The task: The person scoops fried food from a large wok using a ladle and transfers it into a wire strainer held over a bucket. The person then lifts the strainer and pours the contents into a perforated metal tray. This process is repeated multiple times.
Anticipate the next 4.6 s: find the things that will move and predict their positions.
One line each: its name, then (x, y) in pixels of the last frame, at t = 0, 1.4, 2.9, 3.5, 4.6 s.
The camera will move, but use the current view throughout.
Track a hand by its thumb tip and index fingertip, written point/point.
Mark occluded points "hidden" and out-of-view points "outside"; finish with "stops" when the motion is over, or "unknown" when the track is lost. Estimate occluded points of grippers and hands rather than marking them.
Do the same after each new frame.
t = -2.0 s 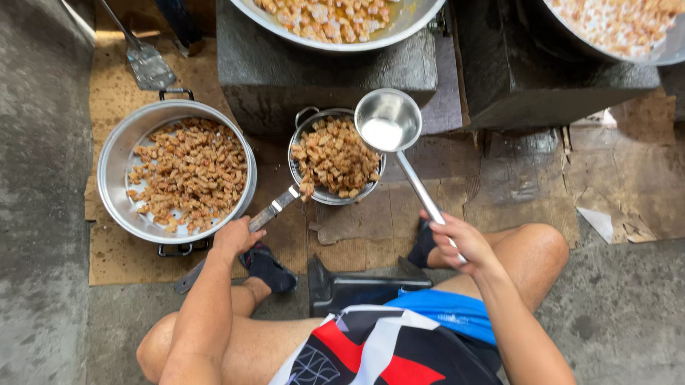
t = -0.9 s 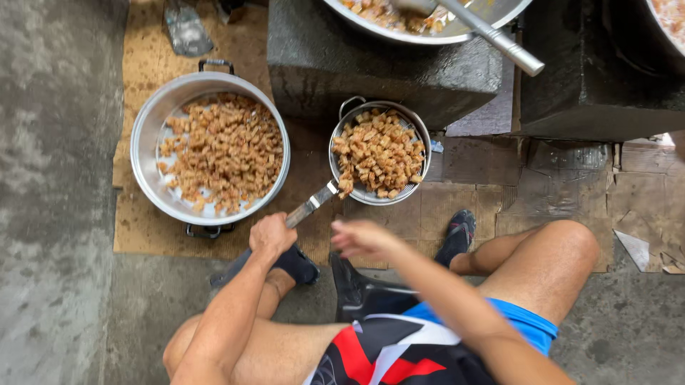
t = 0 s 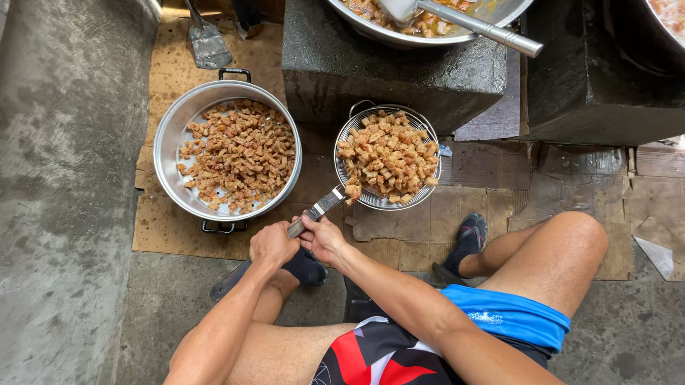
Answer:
long-handled wire strainer: (376, 167) (373, 168) (355, 167) (232, 158) (313, 157)
left hand: (294, 238)/(291, 235) (296, 236)/(293, 230) (268, 242)/(269, 238) (199, 278)/(200, 282) (224, 276)/(210, 278)
right hand: (306, 217)/(307, 215) (308, 215)/(307, 214) (284, 217)/(284, 217) (191, 250)/(193, 254) (447, 157)/(450, 136)

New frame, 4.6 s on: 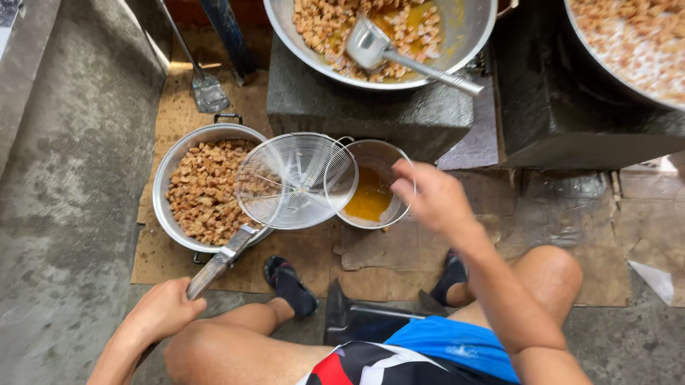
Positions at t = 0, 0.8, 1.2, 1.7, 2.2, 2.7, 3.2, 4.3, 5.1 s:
steel ladle: (383, 51) (435, 43) (458, 58) (447, 152) (388, 194) (378, 197) (387, 197) (411, 175) outside
long-handled wire strainer: (289, 189) (338, 168) (345, 174) (340, 152) (342, 170) (342, 170) (340, 180) (359, 177) (351, 188)
left hand: (200, 302)/(188, 304) (261, 248)/(243, 240) (263, 250)/(246, 240) (253, 237)/(236, 232) (258, 232)/(255, 233) (263, 228)/(261, 229) (276, 237)/(270, 238) (258, 258)/(252, 243) (245, 274)/(240, 275)
right hand: (396, 186)/(399, 167) (450, 99)/(460, 98) (466, 91)/(453, 102) (472, 252)/(449, 253) (405, 230)/(397, 234) (391, 230)/(385, 232) (394, 237)/(390, 247) (446, 249)/(423, 249) (389, 1)/outside

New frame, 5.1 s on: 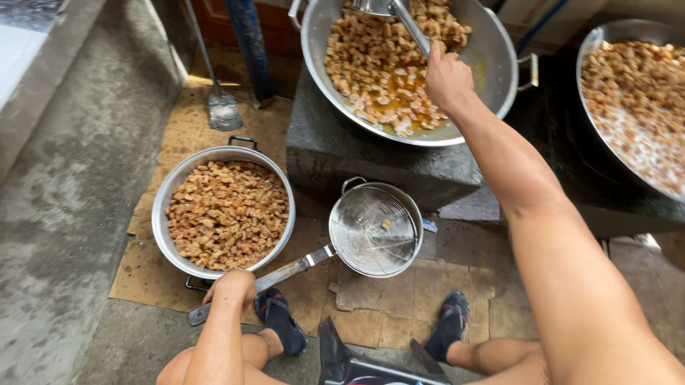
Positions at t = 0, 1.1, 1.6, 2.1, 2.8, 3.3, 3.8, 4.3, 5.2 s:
steel ladle: (394, 9) (510, 46) (440, 82) (357, 75) (425, 117) (461, 218) (426, 242) (430, 239) (458, 81)
left hand: (245, 311)/(239, 310) (246, 306)/(246, 297) (250, 304)/(249, 296) (252, 304)/(248, 298) (248, 302)/(245, 300) (249, 296)/(245, 288) (245, 302)/(240, 292) (243, 302)/(239, 294) (251, 305)/(248, 301)
right hand: (435, 72)/(439, 39) (519, 103)/(537, 87) (445, 145)/(450, 145) (372, 103)/(373, 106) (467, 178)/(456, 177) (504, 319)/(488, 304) (432, 324)/(442, 308) (443, 329)/(439, 322) (469, 127)/(479, 120)

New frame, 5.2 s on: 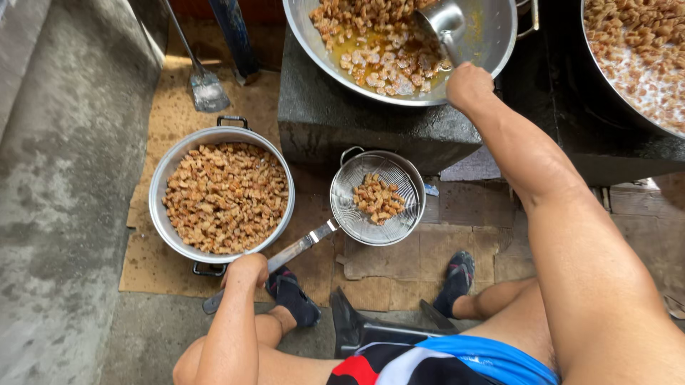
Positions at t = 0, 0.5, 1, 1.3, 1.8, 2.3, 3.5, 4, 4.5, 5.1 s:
steel ladle: (445, 30) (355, 39) (359, 39) (398, 78) (420, 190) (408, 198) (465, 17) (403, 52) (356, 35) (431, 156)
left hand: (260, 286)/(257, 283) (262, 282)/(255, 273) (258, 281)/(253, 272) (258, 283)/(253, 275) (253, 283)/(246, 277) (253, 283)/(247, 277) (251, 279)/(249, 272) (258, 276)/(255, 271) (259, 274)/(254, 268) (251, 280)/(245, 276)
right hand: (461, 80)/(471, 71) (380, 96)/(372, 93) (385, 76)/(391, 84) (457, 142)/(445, 146) (470, 273)/(459, 263) (434, 279)/(440, 262) (477, 72)/(490, 61) (409, 102)/(411, 110) (394, 71)/(389, 80) (496, 251)/(476, 235)

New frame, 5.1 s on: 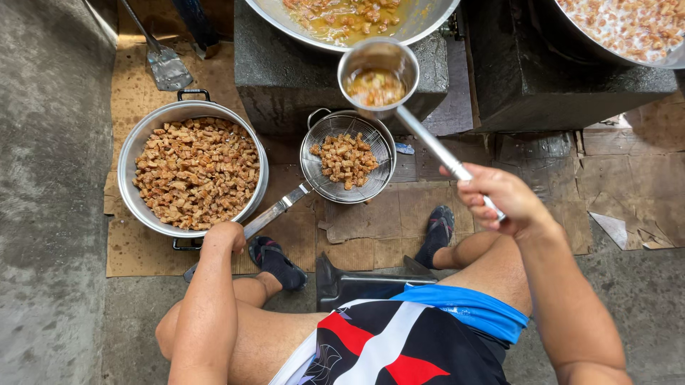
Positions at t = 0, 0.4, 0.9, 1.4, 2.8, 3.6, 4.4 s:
steel ladle: (390, 96) (392, 143) (390, 144) (411, 64) (401, 3) stops
left hand: (239, 252)/(232, 249) (238, 251)/(230, 247) (238, 253)/(231, 248) (239, 253)/(234, 250) (312, 53)/(317, 58) outside outside
right hand: (461, 183)/(442, 171) (416, 212)/(417, 200) (428, 231)/(434, 204) (484, 172)/(456, 165) (511, 169)/(514, 152) outside outside

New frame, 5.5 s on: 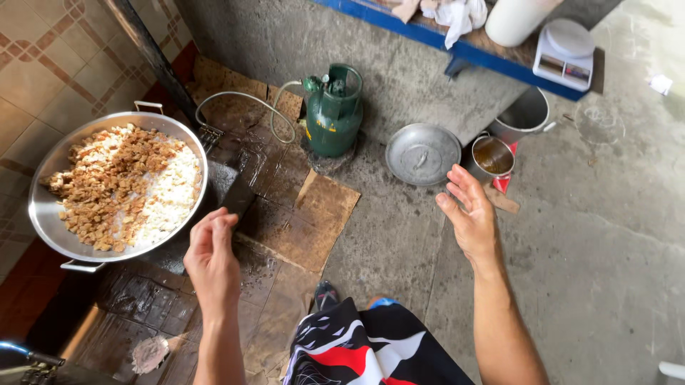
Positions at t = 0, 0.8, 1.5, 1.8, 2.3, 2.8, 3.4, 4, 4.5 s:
beige cloth rag: (412, 7) outside outside outside (261, 350) outside outside outside outside
left hand: (220, 218)/(234, 216) (331, 29)/(315, 22) (370, 10)/outside (389, 88)/(340, 45) (256, 303)/(244, 280) outside outside outside outside
right hand: (439, 196)/(457, 166) (413, 18)/outside outside outside (277, 298)/(275, 287) outside outside outside outside

